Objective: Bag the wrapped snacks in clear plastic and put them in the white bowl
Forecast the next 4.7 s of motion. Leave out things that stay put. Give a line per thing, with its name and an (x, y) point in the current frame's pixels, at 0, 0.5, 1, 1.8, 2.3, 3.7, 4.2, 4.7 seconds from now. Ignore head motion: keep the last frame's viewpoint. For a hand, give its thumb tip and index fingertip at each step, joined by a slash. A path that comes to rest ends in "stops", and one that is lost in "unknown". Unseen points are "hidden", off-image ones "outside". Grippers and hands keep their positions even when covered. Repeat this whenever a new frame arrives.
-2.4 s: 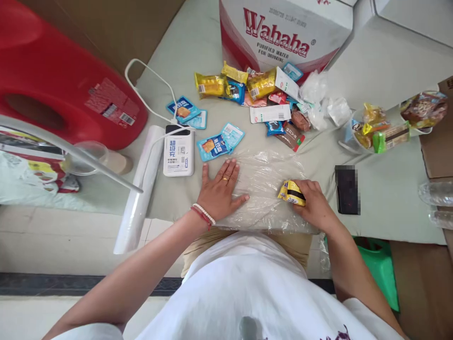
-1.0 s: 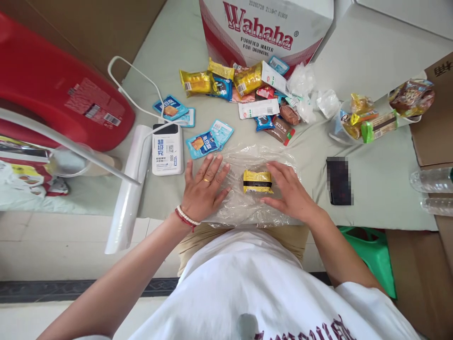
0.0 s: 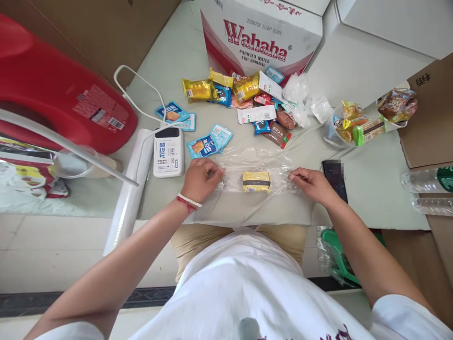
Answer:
yellow snack packet with black stripe: (256, 181) (256, 181) (259, 180) (252, 182) (257, 176) (254, 173) (366, 116) (349, 117)
clear plastic wrap sheet: (255, 175) (255, 175) (253, 175) (255, 184) (266, 178) (255, 173) (366, 116) (349, 117)
left hand: (222, 169)/(219, 174) (227, 186)/(239, 173) (253, 187)/(262, 180) (232, 184)/(226, 188) (261, 187)/(271, 182) (255, 192)/(250, 176) (206, 203)/(204, 195) (206, 206)/(211, 200)
right hand: (291, 177)/(289, 181) (259, 154)/(256, 143) (261, 162)/(258, 163) (256, 198)/(246, 187) (268, 201)/(256, 197) (252, 185)/(256, 169) (380, 105)/(377, 109) (360, 103)/(362, 119)

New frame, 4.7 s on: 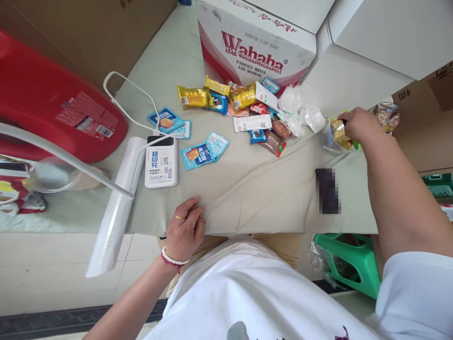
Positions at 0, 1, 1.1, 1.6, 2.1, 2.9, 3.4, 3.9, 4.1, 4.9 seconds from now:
yellow snack packet with black stripe: (340, 128) (345, 121) (320, 147) stops
clear plastic wrap sheet: (340, 128) (345, 121) (322, 147) stops
clear plastic wrap sheet: (297, 125) (297, 125) (297, 125) (307, 124) (276, 175) (257, 210) (253, 208) (257, 199) (257, 202) (253, 195)
left hand: (200, 218)/(206, 211) (193, 213)/(202, 207) (198, 202)/(205, 193) (232, 177)/(234, 168) (251, 198)/(249, 190) (252, 196)/(248, 201) (246, 193)/(241, 199) (235, 191)/(234, 190) (227, 189)/(223, 185) (243, 199)/(239, 200)
right hand: (349, 117)/(352, 132) (328, 132)/(331, 125) (316, 137)/(314, 136) (308, 135)/(306, 127) (284, 180)/(284, 183) (268, 209)/(269, 195) (276, 202)/(275, 197) (282, 206)/(278, 207) (291, 207)/(287, 209) (279, 208)/(277, 209)

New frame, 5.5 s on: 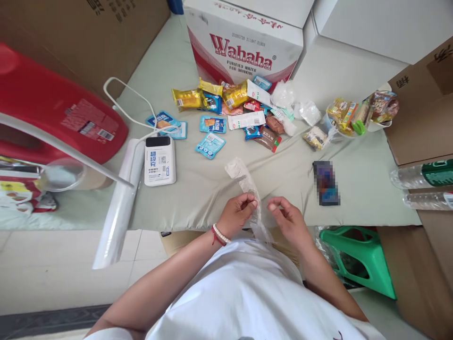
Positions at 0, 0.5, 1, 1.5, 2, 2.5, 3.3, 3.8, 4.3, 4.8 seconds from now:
clear plastic wrap sheet: (251, 196) (256, 200) (247, 212) (251, 209) (245, 205) (254, 194) (245, 195) (245, 199) (250, 191) (251, 192)
left hand: (260, 203)/(257, 206) (241, 200)/(238, 203) (239, 192)/(229, 188) (243, 192)/(242, 196) (244, 189)/(240, 199) (216, 180)/(210, 184) (223, 203)/(237, 197) (203, 214)/(216, 212) (218, 213)/(225, 207) (200, 204)/(209, 205)
right hand: (266, 208)/(265, 209) (271, 199)/(273, 202) (263, 209)/(263, 209) (260, 192)/(262, 197) (258, 194)/(259, 200) (285, 192)/(285, 197) (261, 204)/(254, 194) (296, 197)/(282, 197) (264, 207)/(262, 189) (223, 220)/(218, 198)

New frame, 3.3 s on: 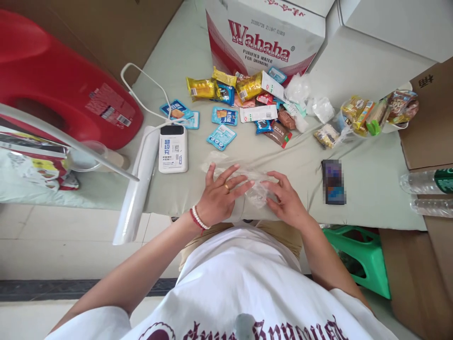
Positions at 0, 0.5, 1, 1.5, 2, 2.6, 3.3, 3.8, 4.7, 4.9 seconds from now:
brown snack packet with red ends: (280, 135) (280, 135) (280, 135) (280, 135) (280, 135) (275, 132) (250, 184) (254, 184) (251, 185) (248, 188)
dark blue snack packet: (263, 127) (263, 127) (263, 127) (263, 127) (263, 127) (263, 127) (263, 127) (263, 149) (262, 196) (262, 197)
left hand: (232, 194)/(247, 189) (213, 202)/(225, 201) (226, 203)/(233, 197) (211, 192)/(219, 194) (247, 179)/(252, 171) (241, 189)/(238, 167) (235, 178)/(235, 159) (232, 192)/(229, 168) (226, 193)/(228, 173) (223, 192)/(226, 174)
right hand: (269, 196)/(262, 187) (302, 193)/(289, 191) (271, 200)/(270, 183) (231, 209)/(228, 189) (225, 212)/(221, 194) (270, 142)/(276, 129) (249, 193)/(246, 176) unknown

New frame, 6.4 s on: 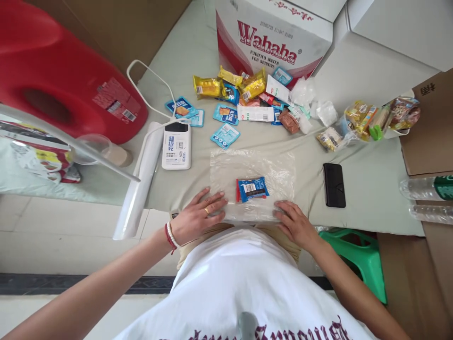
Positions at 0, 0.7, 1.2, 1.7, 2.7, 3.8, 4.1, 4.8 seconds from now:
clear plastic wrap sheet: (253, 187) (251, 177) (253, 177) (253, 182) (249, 188) (268, 187) stops
brown snack packet with red ends: (241, 194) (241, 194) (257, 194) (250, 180) (241, 190) hidden hidden hidden
dark blue snack packet: (253, 189) (253, 189) (257, 184) (254, 182) (253, 184) (264, 185) stops
left hand: (217, 219)/(226, 217) (220, 205)/(229, 189) (246, 187)/(254, 181) (240, 188)/(248, 182) (214, 190)/(214, 178) (258, 186)/(257, 182) (257, 189)/(265, 185) (254, 196)/(264, 188)
right hand: (278, 224)/(271, 214) (271, 176)/(277, 186) (259, 160)/(258, 149) (260, 197)/(253, 202) (259, 199)/(243, 191) (266, 209)/(255, 203) (282, 191)/(274, 188) (280, 186)/(280, 187)

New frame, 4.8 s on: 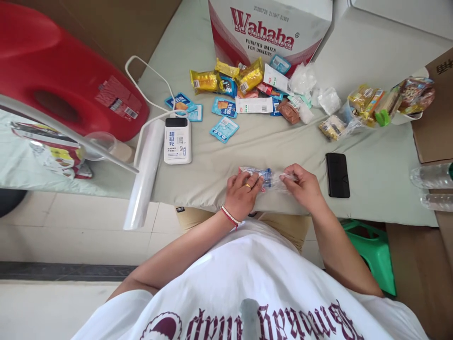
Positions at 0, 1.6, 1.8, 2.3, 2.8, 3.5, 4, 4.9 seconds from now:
yellow snack packet with black stripe: (332, 127) (332, 127) (332, 127) (332, 127) (329, 123) (332, 120) (278, 168) hidden
clear plastic wrap sheet: (333, 127) (333, 127) (333, 127) (333, 127) (329, 123) (332, 120) (279, 168) hidden
clear plastic wrap sheet: (268, 179) (374, 99) (373, 98) (385, 92) stops
brown snack packet with red ends: hidden (374, 97) (374, 96) (385, 89) stops
dark blue snack packet: (262, 177) (367, 109) (367, 109) (382, 101) stops
left hand: (255, 188)/(265, 179) (214, 181)/(220, 178) (215, 183)/(221, 179) (215, 183)/(221, 177) (216, 185)/(221, 178) (218, 182)/(225, 178) (275, 161)/(270, 158) (231, 184)/(232, 178)
right hand: (280, 177)/(280, 178) (391, 83)/(401, 84) (386, 88)/(401, 86) (416, 89)/(409, 94) (331, 123)/(334, 122) (334, 129)/(333, 115) (294, 163)/(284, 159) unknown

